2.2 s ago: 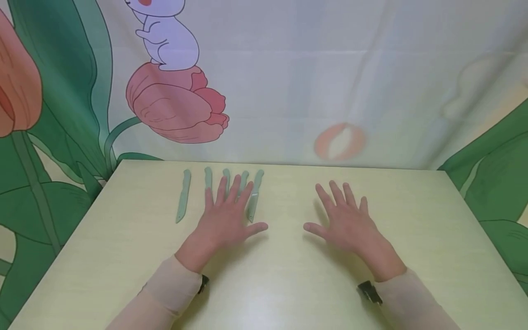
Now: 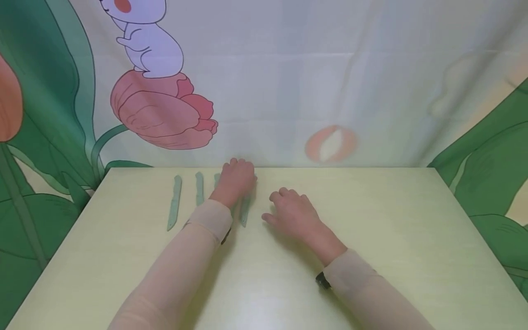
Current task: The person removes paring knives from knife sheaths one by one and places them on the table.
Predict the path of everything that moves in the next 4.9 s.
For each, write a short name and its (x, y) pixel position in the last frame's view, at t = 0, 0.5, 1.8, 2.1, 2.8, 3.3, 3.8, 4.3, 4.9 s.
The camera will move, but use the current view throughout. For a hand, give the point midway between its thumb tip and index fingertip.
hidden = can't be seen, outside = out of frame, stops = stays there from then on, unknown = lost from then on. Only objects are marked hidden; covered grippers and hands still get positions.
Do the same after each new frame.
green-handled paring knife: hidden hidden (258, 203) (259, 206) (263, 195) (269, 191) (273, 194) (272, 199) (271, 202)
green knife sheath: (244, 214) (244, 214) (263, 213) (264, 213) (272, 206) (280, 201) (288, 200) (291, 201) (294, 200)
left hand: (248, 175) (248, 175) (248, 178) (247, 178) (247, 172) (249, 166) (249, 172) (246, 182) (249, 189)
right hand: (262, 204) (260, 205) (264, 214) (266, 214) (274, 208) (282, 204) (289, 201) (290, 198) (293, 197)

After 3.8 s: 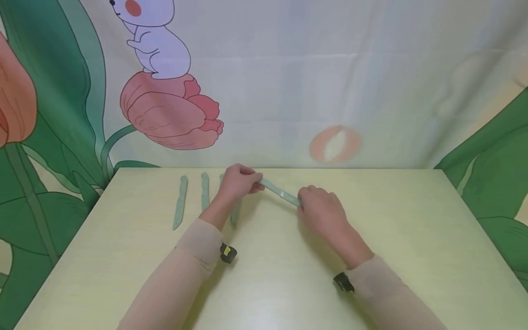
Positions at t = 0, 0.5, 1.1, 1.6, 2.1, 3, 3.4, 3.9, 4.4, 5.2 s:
green-handled paring knife: (276, 190) (277, 194) (279, 198) (280, 202) (279, 203) (278, 201) (278, 202) (280, 201) (280, 201) (282, 206)
left hand: (254, 172) (251, 182) (253, 188) (255, 191) (255, 191) (268, 194) (269, 197) (269, 200) stops

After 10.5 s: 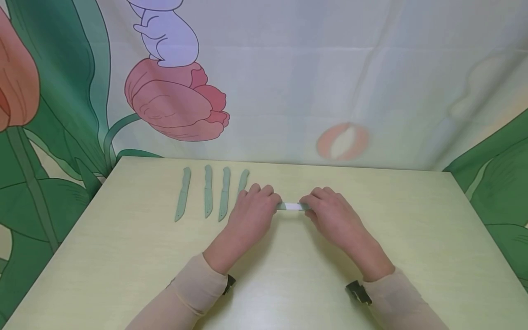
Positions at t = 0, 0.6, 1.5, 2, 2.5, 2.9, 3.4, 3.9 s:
green knife sheath: (306, 207) (307, 208) (308, 207) (308, 207) (309, 207) (310, 207) (312, 206) (317, 203)
right hand: (295, 205) (296, 205) (296, 205) (297, 205) (297, 205) (299, 205) (301, 204) (306, 202)

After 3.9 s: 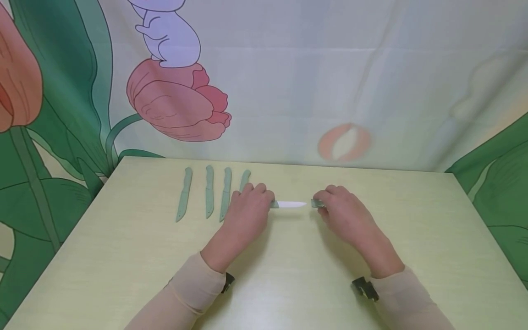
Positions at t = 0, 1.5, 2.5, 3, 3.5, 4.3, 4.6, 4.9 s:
green-handled paring knife: (277, 204) (335, 241) (344, 259) (349, 267) (348, 264) (340, 264) stops
green knife sheath: (318, 204) (360, 226) (357, 238) (354, 235) (354, 235) (354, 247) stops
left hand: (260, 200) (306, 230) (320, 236) (322, 228) (322, 228) (303, 214) (282, 202) (268, 192)
right hand: (307, 202) (341, 218) (336, 230) (335, 225) (334, 225) (322, 211) (312, 205) (299, 201)

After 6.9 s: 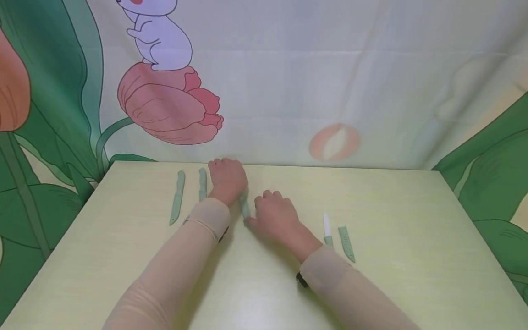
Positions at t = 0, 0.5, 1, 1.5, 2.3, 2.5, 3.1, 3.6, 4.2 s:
green paring knife in sheath: (244, 202) (251, 195) (252, 197) (258, 197) (272, 189) (276, 190) (285, 194) (286, 198) (288, 202)
left hand: (234, 175) (235, 175) (239, 172) (241, 166) (245, 168) (247, 172) (249, 181) (250, 189) (252, 195)
right hand: (249, 210) (254, 212) (258, 208) (268, 203) (281, 201) (284, 202) (291, 203) (296, 203) (299, 203)

